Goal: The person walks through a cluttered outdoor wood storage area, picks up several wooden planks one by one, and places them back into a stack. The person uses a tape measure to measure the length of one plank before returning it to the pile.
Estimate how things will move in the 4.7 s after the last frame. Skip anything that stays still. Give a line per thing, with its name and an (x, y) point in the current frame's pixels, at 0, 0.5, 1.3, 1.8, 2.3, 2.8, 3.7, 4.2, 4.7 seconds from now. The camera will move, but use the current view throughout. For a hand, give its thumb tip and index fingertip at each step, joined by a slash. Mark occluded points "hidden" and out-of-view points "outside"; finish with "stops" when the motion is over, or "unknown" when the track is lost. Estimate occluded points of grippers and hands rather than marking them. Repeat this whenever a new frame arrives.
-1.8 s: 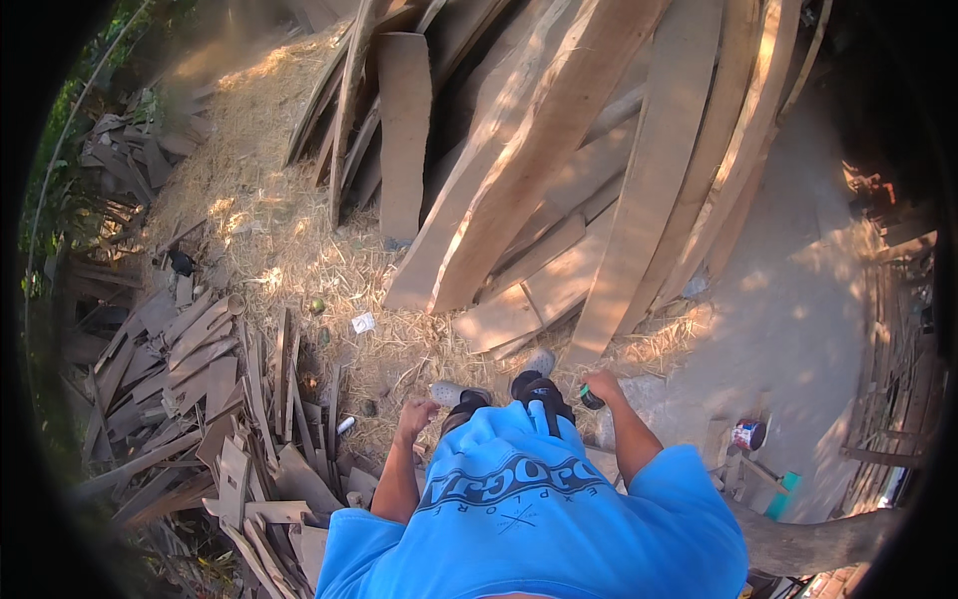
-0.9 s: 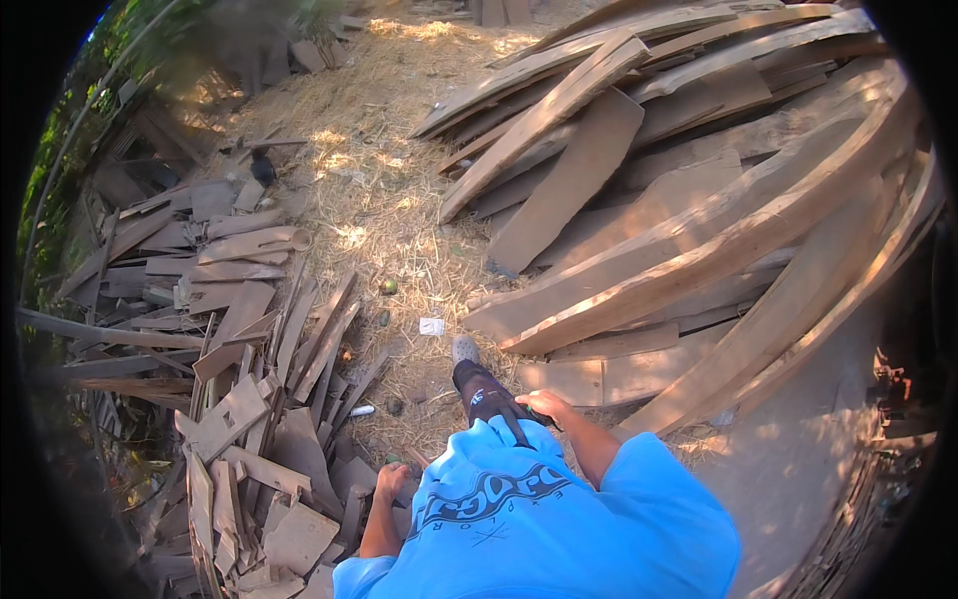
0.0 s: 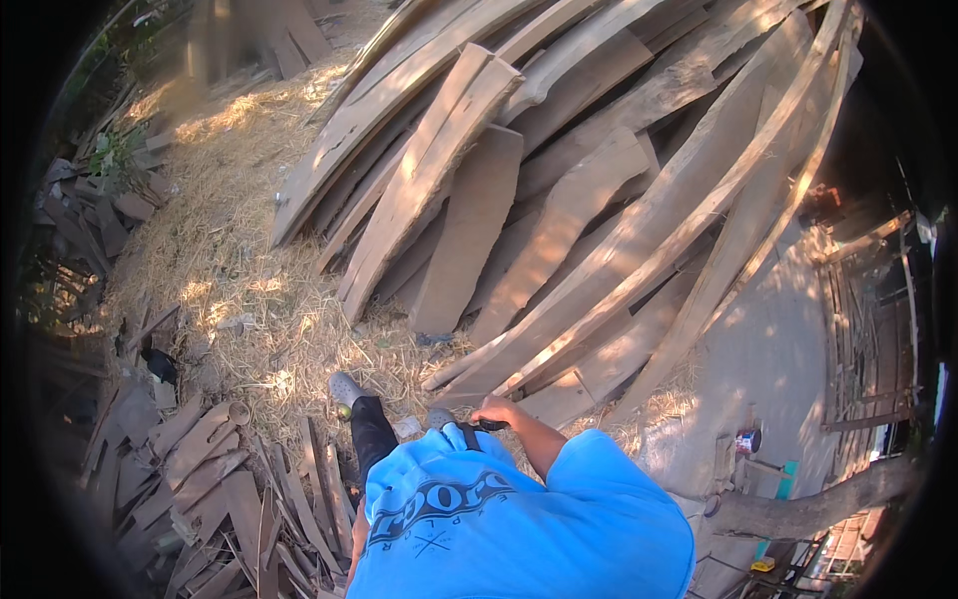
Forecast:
green and black tape measure: (491, 424) (422, 409) (429, 385) (419, 386) (385, 409) stops
left hand: (375, 511)/(369, 499) (252, 383)/(249, 374) (326, 343)/(331, 339) (274, 301)/(278, 303) (284, 345)/(287, 347) (257, 326)/(260, 329) (264, 336)/(268, 339) (272, 337)/(275, 341) (273, 332)/(275, 336)
right hand: (470, 419)/(483, 415) (408, 392)/(418, 402) (421, 364)/(432, 377) (408, 363)/(422, 373) (378, 386)/(387, 399) (371, 384)/(380, 395) stops

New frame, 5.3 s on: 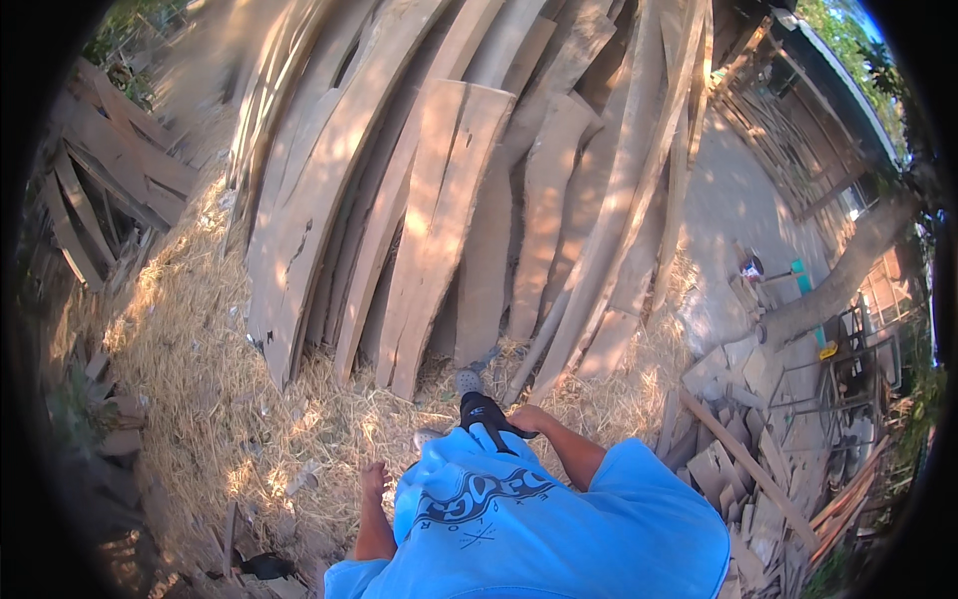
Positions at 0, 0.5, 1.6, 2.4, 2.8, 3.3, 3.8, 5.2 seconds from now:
green and black tape measure: (524, 431) (525, 431) (528, 429) (529, 429) (558, 446) (618, 435) (615, 384) (665, 310)
short wide wooden board: (609, 343) (609, 343) (609, 343) (609, 343) (609, 343) (609, 343) (609, 343) (644, 284)
left hand: (382, 462)/(385, 463) (382, 460)/(385, 459) (386, 460)/(387, 461) (388, 460)/(390, 460) (388, 447)/(391, 448) (526, 297)/(519, 298) (611, 180)/(591, 163) (588, 189)/(557, 171)
right hand: (504, 421)/(516, 423) (506, 420)/(518, 422) (507, 420)/(517, 422) (507, 419)/(518, 421) (541, 435)/(543, 435) (611, 411)/(610, 422) (613, 364)/(612, 373) (654, 290)/(653, 300)

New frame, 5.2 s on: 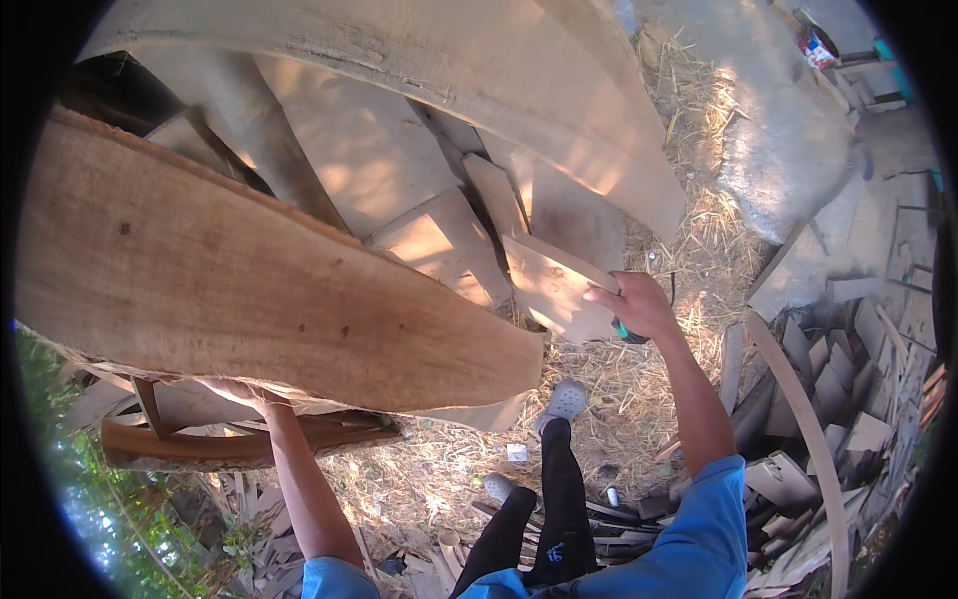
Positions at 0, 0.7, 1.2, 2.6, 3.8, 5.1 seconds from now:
green and black tape measure: (630, 329) (506, 296) (511, 289) (600, 282) (526, 242) (462, 251)
long flat wooden plank: (569, 213) (569, 213) (569, 213) (558, 238) (527, 187) (529, 192)
short wide wooden board: (558, 289) (456, 276) (456, 276) (456, 276) (456, 276) hidden
short narrow wooden plank: (498, 210) (504, 219) (489, 222) (500, 242) (500, 242) (433, 228)
left hand: (212, 375)/(188, 359) (262, 390)/(212, 379) (258, 394)/(215, 381) (241, 392)/(195, 380) (264, 368)/(235, 373) (265, 369)/(251, 364)
right hand: (588, 294)/(606, 296) (495, 259)/(505, 252) (509, 253)/(511, 239) (583, 250)/(602, 247) (500, 210)/(504, 204) (424, 232)/(444, 220)

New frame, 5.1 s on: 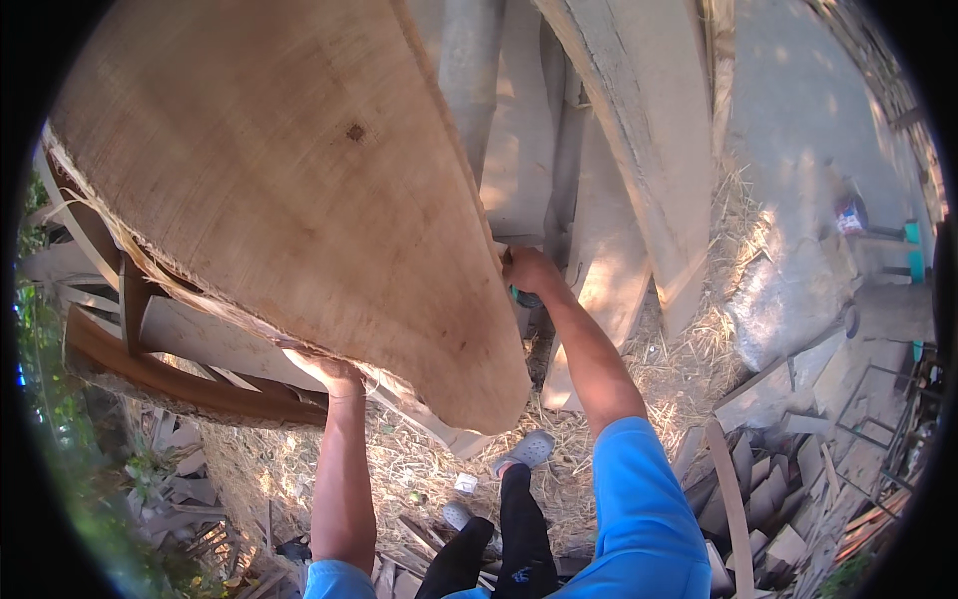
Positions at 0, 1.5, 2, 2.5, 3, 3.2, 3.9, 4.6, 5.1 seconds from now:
green and black tape measure: (525, 295) hidden (618, 355) (620, 343) (634, 338) (626, 365) (559, 487) outside outside
long flat wooden plank: (603, 270) (617, 352) (628, 320) (629, 309) (638, 316) (628, 330) (598, 400) (572, 512) (580, 489)
left hand: (298, 334)/(275, 320) (345, 283)/(249, 281) (319, 290)/(250, 279) (313, 370)/(264, 337) (300, 376)/(262, 343) (291, 353)/(262, 321) (343, 279)/(254, 273) (410, 475)/(404, 456) (599, 564)/(568, 517)
right hand: (500, 265)/(518, 261) (615, 364)/(622, 350) (625, 327)/(647, 319) (619, 305)/(642, 308) (640, 308)/(646, 313) (632, 334)/(639, 341) (563, 459)/(574, 464) outside outside

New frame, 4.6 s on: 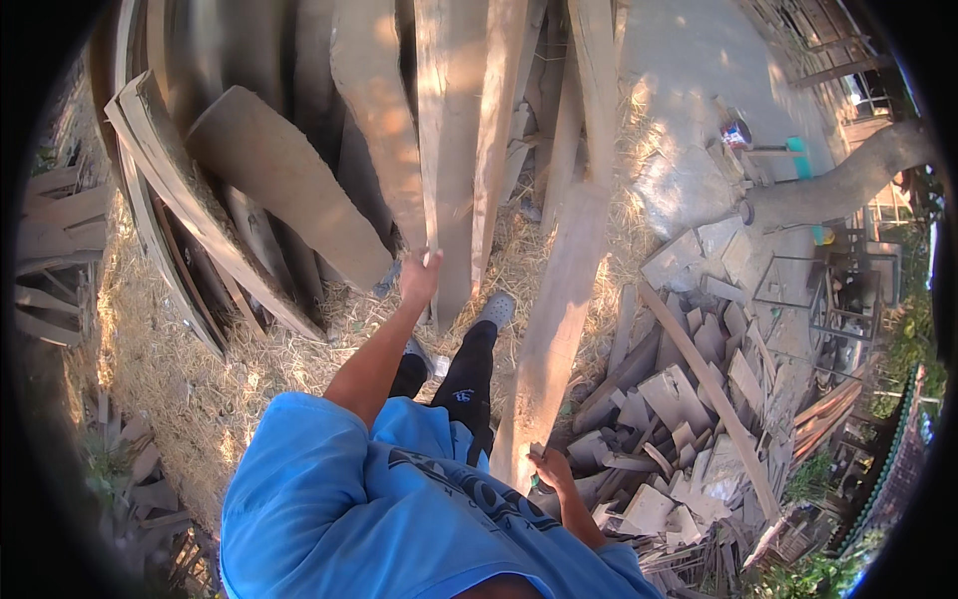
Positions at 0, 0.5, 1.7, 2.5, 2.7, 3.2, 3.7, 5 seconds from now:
green and black tape measure: (540, 481) (536, 461) (592, 362) (598, 317) (591, 294) (529, 356) (450, 276) (503, 154)
long flat wooden plank: (557, 329) (558, 287) (503, 139) (473, 148) stops
left hand: (443, 250)/(429, 247) (616, 266)/(576, 249) (568, 135)/(557, 133) (573, 227)/(564, 231) (597, 255)/(589, 248) (547, 348)/(537, 334) (395, 271)/(377, 278) (524, 162)/(514, 149)
right hand: (528, 455)/(538, 459) (527, 439)/(538, 441) (595, 331)/(593, 328) (614, 278)/(605, 270) (622, 251)/(619, 240) (605, 334)/(598, 334) (696, 383)/(694, 385) (560, 413)/(556, 416)

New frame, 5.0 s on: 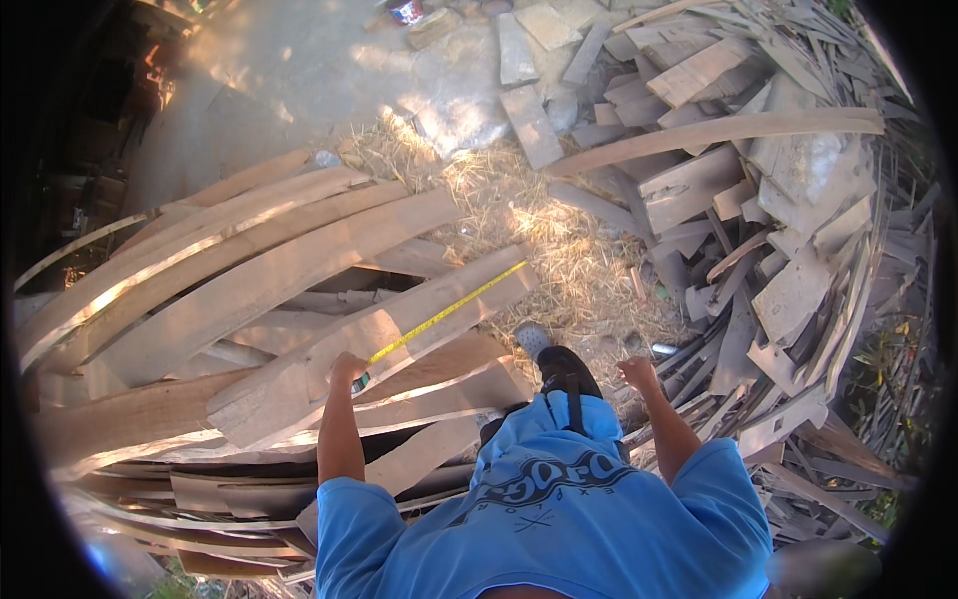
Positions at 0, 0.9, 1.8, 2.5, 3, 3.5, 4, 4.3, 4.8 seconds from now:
green and black tape measure: (358, 382) (351, 371) (349, 371) (341, 374) (307, 415) (231, 469) (236, 444) (250, 454) (494, 504)
left hand: (366, 366)/(357, 367) (357, 360)/(353, 359) (355, 365)/(351, 364) (349, 364)/(346, 365) (320, 391)/(315, 398) (239, 445)/(235, 451) (244, 426)/(239, 430) (261, 435)/(256, 440) (484, 481)/(493, 485)
right hand: (619, 367)/(622, 369) (625, 361)/(627, 365) (628, 357)/(631, 362) (619, 349)/(622, 355) (607, 340)/(611, 346) (588, 333)/(593, 337) (606, 338)/(612, 344) (599, 338)/(604, 343) (559, 320)/(566, 321)

